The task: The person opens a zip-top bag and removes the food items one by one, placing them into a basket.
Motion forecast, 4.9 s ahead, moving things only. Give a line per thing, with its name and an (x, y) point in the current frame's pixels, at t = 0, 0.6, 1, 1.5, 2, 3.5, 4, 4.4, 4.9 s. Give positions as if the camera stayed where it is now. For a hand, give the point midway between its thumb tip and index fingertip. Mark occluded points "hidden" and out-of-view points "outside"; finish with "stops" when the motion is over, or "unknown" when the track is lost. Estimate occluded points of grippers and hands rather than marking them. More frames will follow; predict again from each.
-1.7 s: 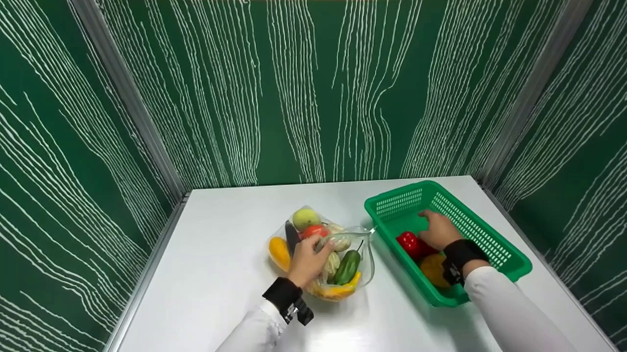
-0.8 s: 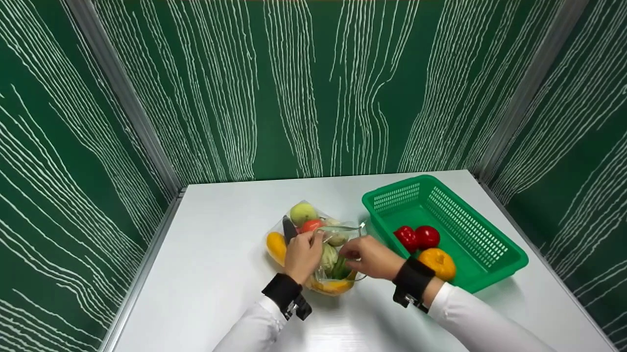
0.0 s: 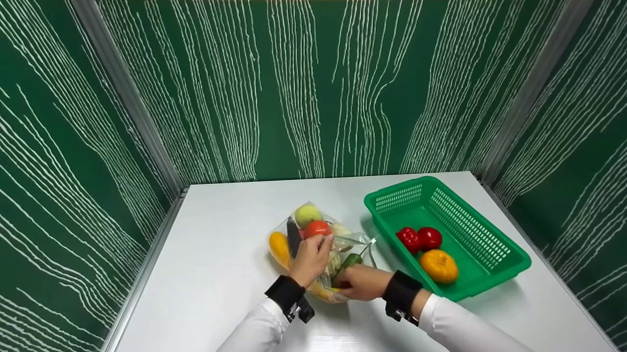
long yellow pepper: (325, 293) (328, 280) (335, 270) (356, 244) (393, 210) (424, 220) (425, 218) (425, 217) (442, 222)
right hand: (353, 293) (345, 281) (349, 272) (379, 236) (425, 205) (460, 226) unknown

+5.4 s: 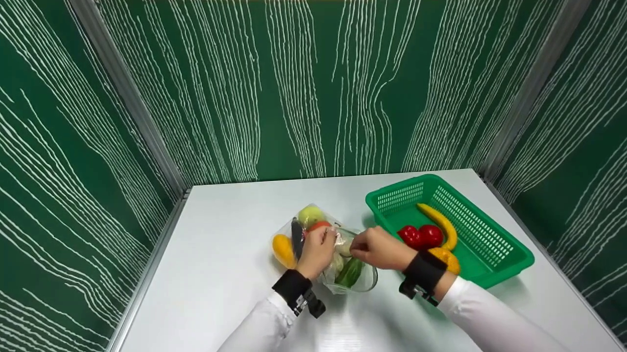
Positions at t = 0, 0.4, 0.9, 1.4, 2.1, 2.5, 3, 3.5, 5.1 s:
long green pepper: (349, 272) (346, 274) (344, 277) (345, 283) (341, 284) (341, 277) (352, 257) (379, 220) hidden
right hand: (364, 252) (358, 265) (362, 276) (360, 282) (359, 284) (358, 273) (362, 250) (393, 207) unknown

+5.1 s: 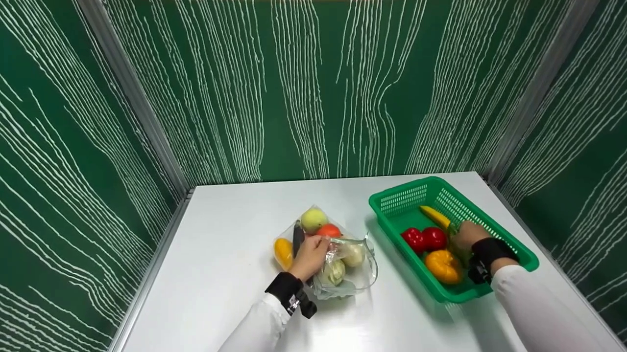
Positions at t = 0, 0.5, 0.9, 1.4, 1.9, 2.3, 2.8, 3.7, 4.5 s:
left hand: (342, 240) (352, 241) (342, 240) (350, 238) (346, 228) (341, 227) (334, 232) (338, 236) (339, 239)

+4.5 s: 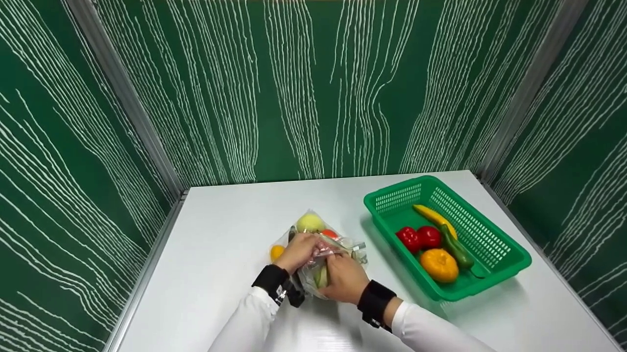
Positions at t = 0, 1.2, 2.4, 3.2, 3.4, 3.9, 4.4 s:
small green cabbage: (324, 276) (331, 262) (394, 203) (394, 209) (394, 209) (392, 210) (397, 211)
right hand: (334, 272) (344, 259) (408, 195) (408, 204) (409, 208) (401, 211) (361, 231)

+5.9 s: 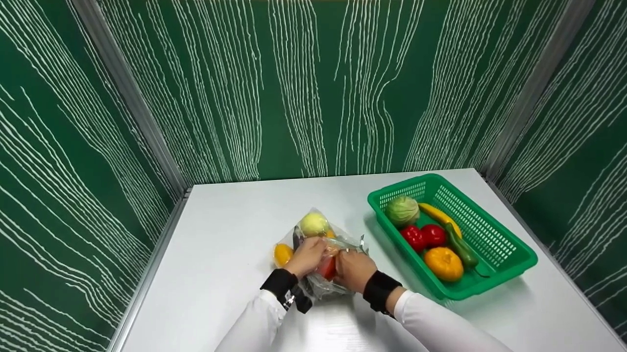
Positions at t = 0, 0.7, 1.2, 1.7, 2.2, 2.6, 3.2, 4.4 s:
small white cauliflower: (341, 268) (341, 271) (348, 261) (375, 220) (414, 194) (426, 199) (435, 206) (433, 213)
right hand: (351, 269) (349, 267) (358, 262) (381, 218) (423, 186) (435, 192) (444, 201) (449, 209)

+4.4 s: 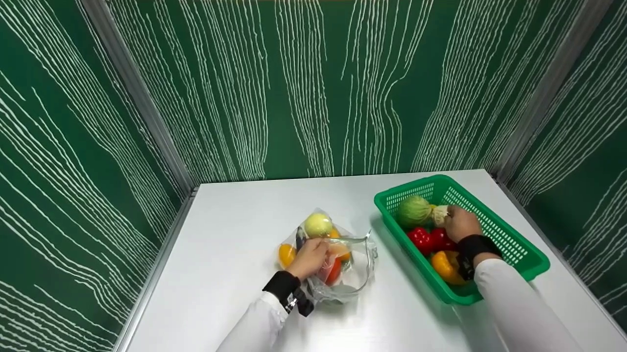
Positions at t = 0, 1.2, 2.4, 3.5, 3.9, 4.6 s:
clear zip-top bag: (331, 257) (327, 257) (316, 253) (320, 254) (320, 255) (325, 256)
orange-red tomato: (333, 271) (333, 271) (323, 267) (330, 271) (344, 260) (415, 223)
left hand: (342, 245) (336, 241) (324, 239) stops
right hand: (458, 211) (359, 249) (335, 267) (338, 271) (351, 263) (419, 222)

